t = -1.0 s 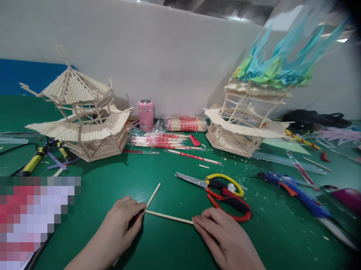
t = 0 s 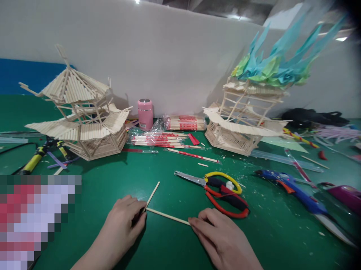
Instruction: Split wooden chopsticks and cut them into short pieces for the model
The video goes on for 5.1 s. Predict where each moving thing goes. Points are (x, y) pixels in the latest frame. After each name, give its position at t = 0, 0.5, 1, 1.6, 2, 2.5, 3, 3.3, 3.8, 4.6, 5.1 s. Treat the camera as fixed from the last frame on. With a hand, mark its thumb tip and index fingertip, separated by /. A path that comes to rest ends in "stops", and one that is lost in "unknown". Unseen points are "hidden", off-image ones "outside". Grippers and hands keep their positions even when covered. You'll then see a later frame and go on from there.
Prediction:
shorter wooden chopstick: (142, 215) (142, 216) (142, 215) (143, 214) (143, 214) (142, 212) (144, 209) (145, 207) (143, 208) (139, 215) (142, 206)
longer wooden chopstick: (185, 222) (185, 222) (185, 222) (185, 223) (186, 223) (185, 223) (182, 222) (180, 221) (179, 217) (185, 214) (182, 209)
left hand: (145, 210)/(148, 215) (145, 210)/(147, 216) (146, 210)/(146, 217) (145, 210)/(148, 215) (145, 209)/(148, 215) (145, 208)/(148, 214) (145, 211)/(148, 210) (146, 210)/(149, 208) (145, 211)/(145, 209) (139, 204)/(139, 204) (150, 210)/(156, 198)
right hand: (198, 224)/(189, 225) (196, 224)/(187, 227) (197, 224)/(186, 226) (198, 226)/(187, 227) (197, 227)/(187, 229) (197, 225)/(186, 227) (192, 225)/(182, 226) (189, 224)/(180, 221) (186, 216)/(179, 219) (189, 212)/(184, 218) (186, 207)/(181, 213)

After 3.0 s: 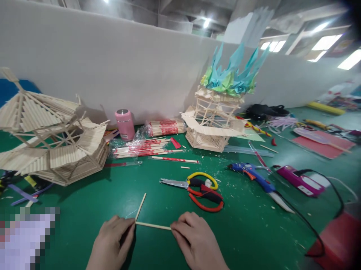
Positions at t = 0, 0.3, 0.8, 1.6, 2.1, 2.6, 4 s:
shorter wooden chopstick: (134, 225) (134, 223) (133, 224) (128, 233) (129, 227) (128, 234) (128, 230)
longer wooden chopstick: (170, 229) (169, 227) (167, 224) (172, 221) (168, 218) (169, 223) (164, 224)
left hand: (135, 227)/(137, 225) (136, 226)/(138, 222) (134, 228)/(135, 225) (127, 223)/(127, 221) (137, 228)/(142, 215) (128, 227)/(131, 220) (132, 228)/(131, 222)
right hand: (179, 230)/(171, 232) (176, 229)/(169, 228) (173, 222)/(167, 226) (175, 218)/(171, 225) (171, 216)/(168, 222) (174, 219)/(168, 225) (170, 221)/(163, 226)

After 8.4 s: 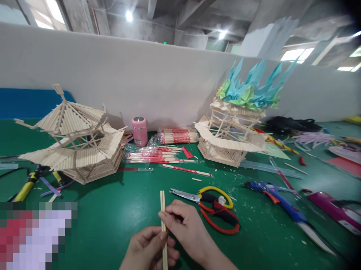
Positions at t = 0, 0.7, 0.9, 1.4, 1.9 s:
shorter wooden chopstick: (163, 229) (143, 223) (137, 221) (138, 222) (141, 222)
longer wooden chopstick: (165, 236) (150, 235) (146, 233) (147, 232) (147, 229)
left hand: (169, 231)/(169, 234) (148, 216)/(151, 215) (139, 215)/(144, 212) (140, 214)/(144, 212) (149, 218)/(149, 216)
right hand: (160, 211)/(168, 229) (162, 204)/(159, 217) (160, 232)/(166, 253) (151, 248)/(150, 264) (152, 255)/(168, 265)

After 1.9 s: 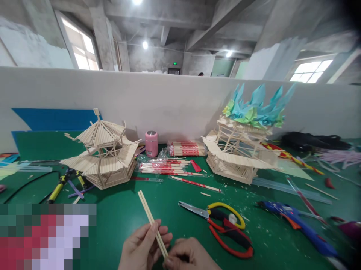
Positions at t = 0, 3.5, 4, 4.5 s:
shorter wooden chopstick: (153, 227) hidden (162, 251) (163, 251)
longer wooden chopstick: (159, 235) hidden (167, 254) (168, 256)

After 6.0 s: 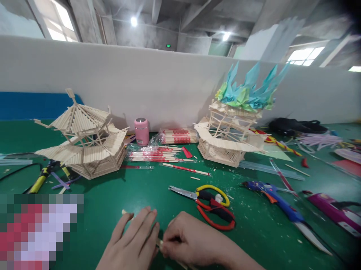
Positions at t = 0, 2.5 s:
shorter wooden chopstick: (157, 244) (153, 229)
longer wooden chopstick: (161, 245) (154, 221)
left hand: (148, 248)/(163, 233) (160, 205)/(163, 207)
right hand: (168, 247)/(170, 264) (217, 196)/(210, 190)

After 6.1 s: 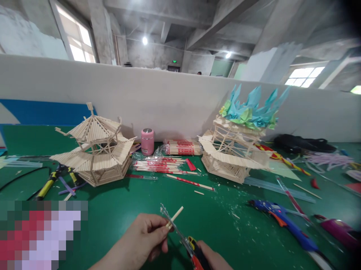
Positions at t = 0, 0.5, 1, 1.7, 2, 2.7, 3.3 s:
shorter wooden chopstick: (168, 227) (167, 226) (139, 241) (161, 226) (161, 227) (162, 228) (160, 230)
longer wooden chopstick: (169, 224) (169, 223) (143, 229) (159, 216) (160, 217) (161, 219) (160, 221)
left hand: (177, 223)/(172, 240) (177, 220)/(174, 234) (160, 194)/(161, 198) (163, 181)/(165, 180) (163, 182)/(166, 180) (165, 182)/(169, 184) (171, 186)/(170, 189)

